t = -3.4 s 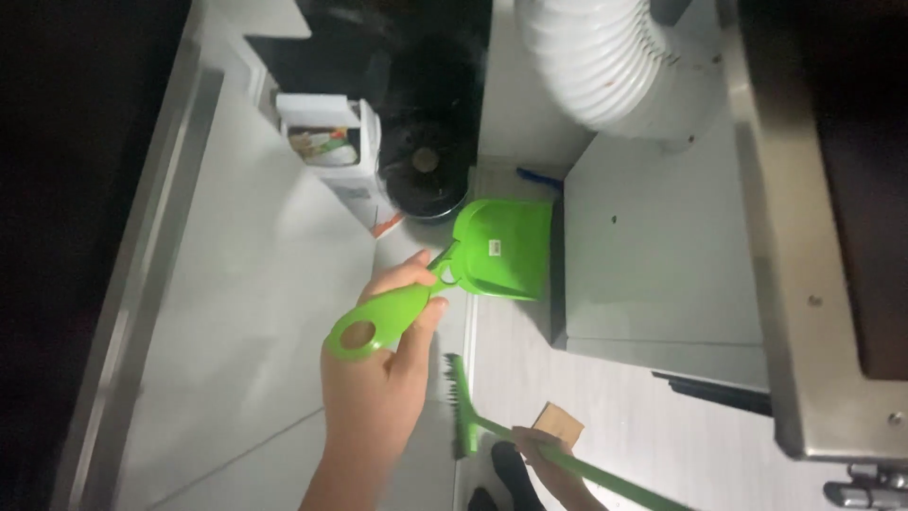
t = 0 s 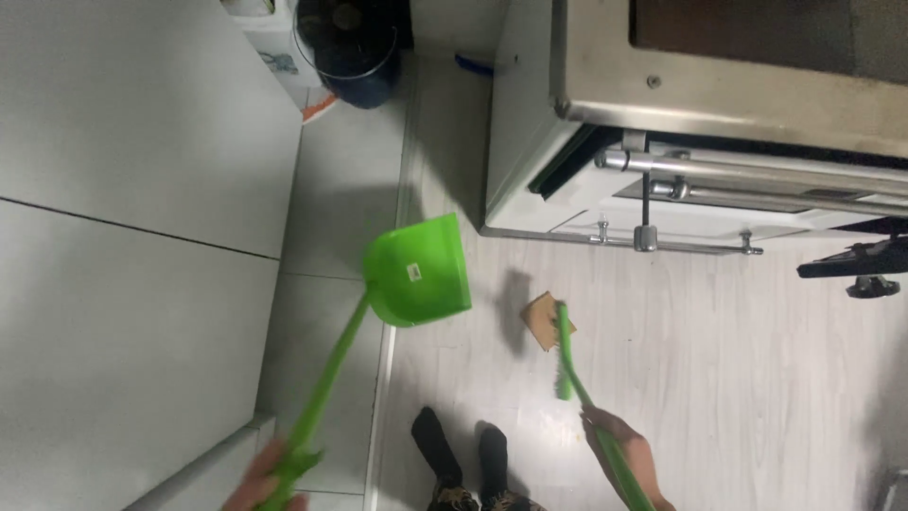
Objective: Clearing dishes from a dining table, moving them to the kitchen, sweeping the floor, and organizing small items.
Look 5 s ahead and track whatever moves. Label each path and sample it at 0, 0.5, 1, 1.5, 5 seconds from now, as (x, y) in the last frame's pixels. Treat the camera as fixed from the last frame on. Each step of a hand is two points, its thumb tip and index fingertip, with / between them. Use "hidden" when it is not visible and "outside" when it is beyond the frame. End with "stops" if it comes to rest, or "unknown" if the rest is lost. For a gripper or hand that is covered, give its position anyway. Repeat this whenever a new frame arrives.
green long-handled dustpan: (417, 271) (423, 309) (431, 319) (432, 316) (433, 117)
green broom: (575, 380) (443, 334) (427, 342) (411, 345) (451, 46)
left hand: (288, 492)/(284, 444) (372, 409)/(359, 388) (385, 388)/(364, 353) (404, 385)/(366, 368) unknown
right hand: (585, 433)/(583, 411) (428, 346)/(426, 326) (416, 348)/(409, 338) (401, 348)/(392, 341) (389, 98)/(417, 106)

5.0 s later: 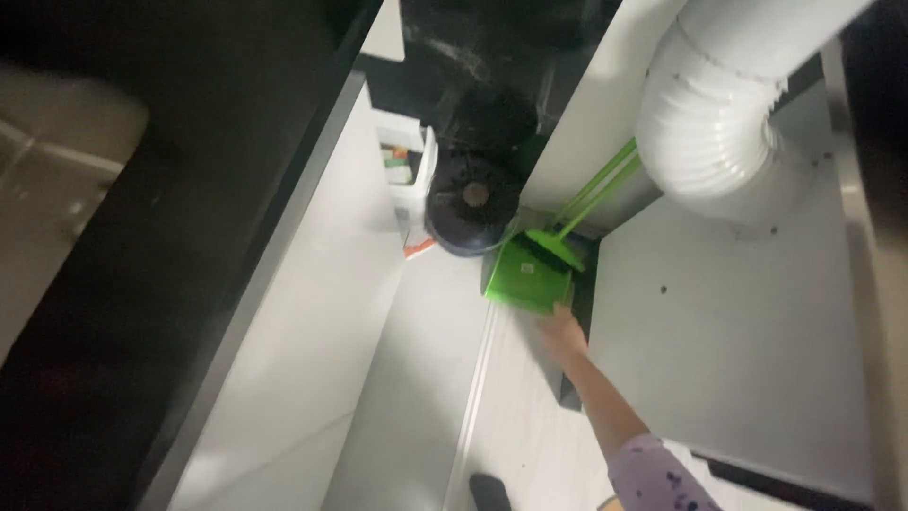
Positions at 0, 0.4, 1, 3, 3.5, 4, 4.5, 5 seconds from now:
green plastic stool: hidden hidden outside outside outside outside (504, 450) (519, 376)
black smartphone: hidden hidden hidden outside outside outside (531, 467) (551, 384)
right hand: (543, 307)/(558, 305) (487, 484)/(497, 450) outside outside outside outside/(518, 503) (505, 394)/(523, 369) (526, 318)/(545, 308)

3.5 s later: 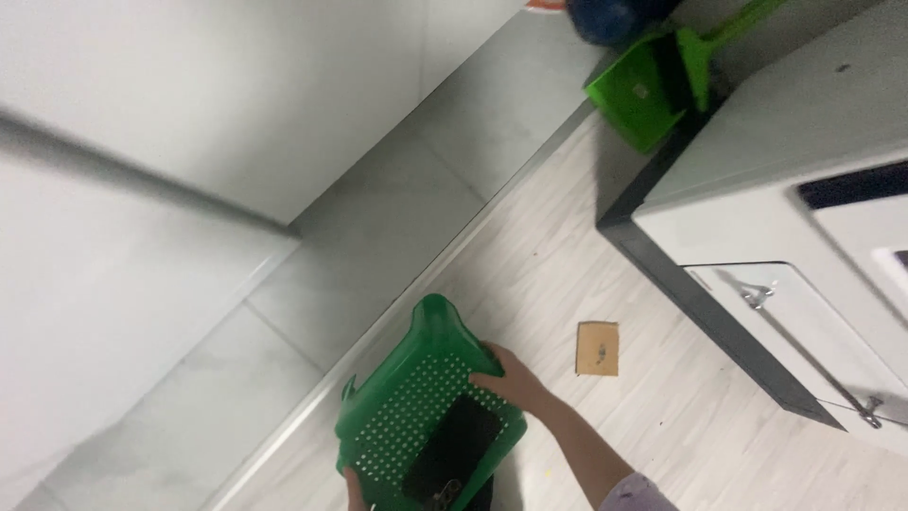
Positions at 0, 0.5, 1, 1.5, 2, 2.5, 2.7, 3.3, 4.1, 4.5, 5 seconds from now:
green plastic stool: (430, 412) (506, 272) (564, 168) (601, 136) (605, 144) (606, 153) (604, 152) (602, 195) stops
black smartphone: (454, 451) (528, 298) (587, 189) (632, 153) (640, 157) (647, 164) stops
right hand: (454, 374)/(478, 343) (548, 213)/(554, 213) (603, 104)/(615, 120) (647, 70)/(658, 93) (651, 79)/(661, 98) (653, 89)/(662, 106) (651, 92)/(662, 98) (626, 93)/(621, 94) (591, 251)/(586, 248) (600, 315)/(599, 307) (638, 389)/(644, 380)

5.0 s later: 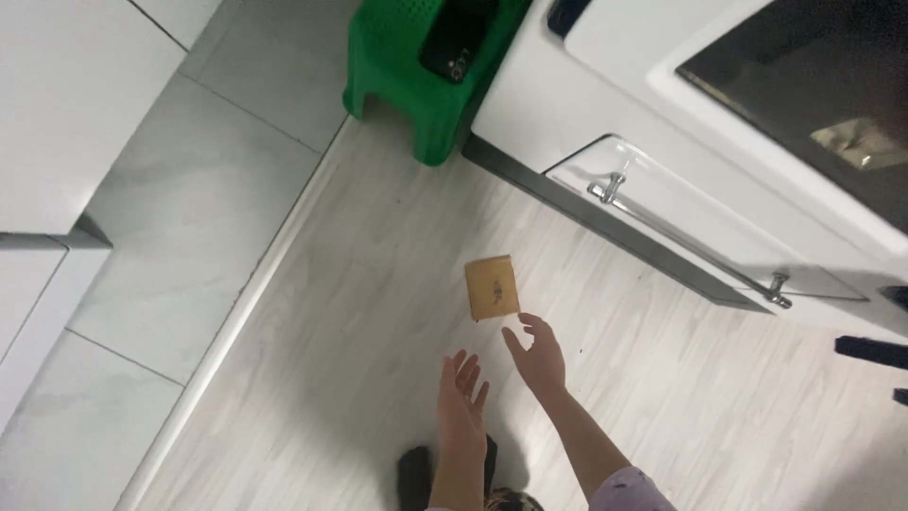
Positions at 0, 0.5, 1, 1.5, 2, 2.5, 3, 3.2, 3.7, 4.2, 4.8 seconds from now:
brown cardboard piece: (492, 287) (492, 287) (494, 289) (522, 305) (596, 356) (676, 389) (720, 310) (705, 290) (680, 290) hidden hidden
white stove drawer with metal handle: (681, 224) (681, 224) (681, 224) (681, 224) (689, 229) (674, 257) (660, 327) (664, 327) (691, 329) (713, 280) (725, 238)
left hand: (445, 360)/(464, 350) (449, 351)/(462, 346) (451, 328)/(460, 327) (512, 289)/(508, 288) (632, 260)/(644, 218) (620, 279)/(620, 247) (594, 348)/(593, 319) (599, 355)/(593, 322) (625, 313)/(592, 296) (685, 301)/(638, 277) (647, 328)/(633, 311)
right hand: (505, 330)/(520, 317) (492, 330)/(519, 317) (474, 320)/(515, 288) (494, 344)/(536, 314) (560, 384)/(618, 362) (623, 413)/(690, 401) (683, 366)/(738, 318) (693, 336)/(743, 280) (709, 339)/(681, 340) (723, 281)/(704, 285) (710, 279)/(713, 255)

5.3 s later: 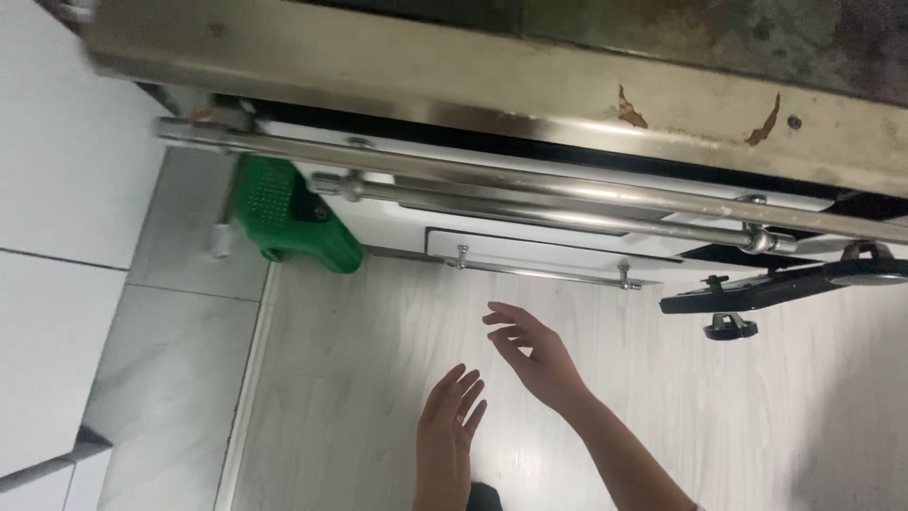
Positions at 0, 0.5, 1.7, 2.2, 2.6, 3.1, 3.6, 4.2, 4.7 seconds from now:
left hand: (458, 386)/(467, 367) (308, 461)/(332, 420) unknown
right hand: (498, 338)/(488, 310) (353, 400)/(324, 361) unknown

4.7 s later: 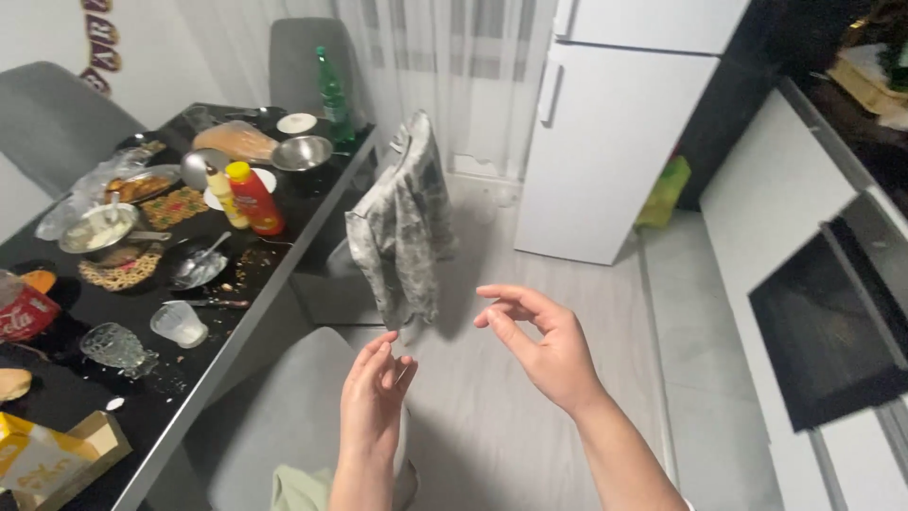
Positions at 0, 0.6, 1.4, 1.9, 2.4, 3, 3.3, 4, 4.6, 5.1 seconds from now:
black plate with white sauce residue: (199, 267) (199, 267) (199, 267) (199, 267) (199, 267) (199, 267) (199, 267) (201, 266) (203, 265) (233, 266)
metal spoon: (207, 253) (207, 253) (207, 253) (207, 253) (207, 253) (207, 253) (207, 253) (208, 255) (211, 253) (238, 254)
left hand: (386, 344)/(395, 335) (377, 276)/(381, 272) (340, 259)/(338, 256) (260, 256)/(261, 255) (235, 270)/(233, 270) (221, 288)/(219, 298) (215, 295)/(210, 309) (217, 298)/(209, 305) (224, 301)/(213, 308) (249, 296)/(236, 308)
right hand: (492, 316)/(479, 299) (443, 212)/(431, 207) (386, 179)/(373, 180) (297, 179)/(285, 177) (261, 207)/(252, 207) (252, 249)/(248, 254) (243, 253)/(247, 259) (247, 258)/(251, 260) (247, 255)/(249, 257) (276, 258)/(275, 259)

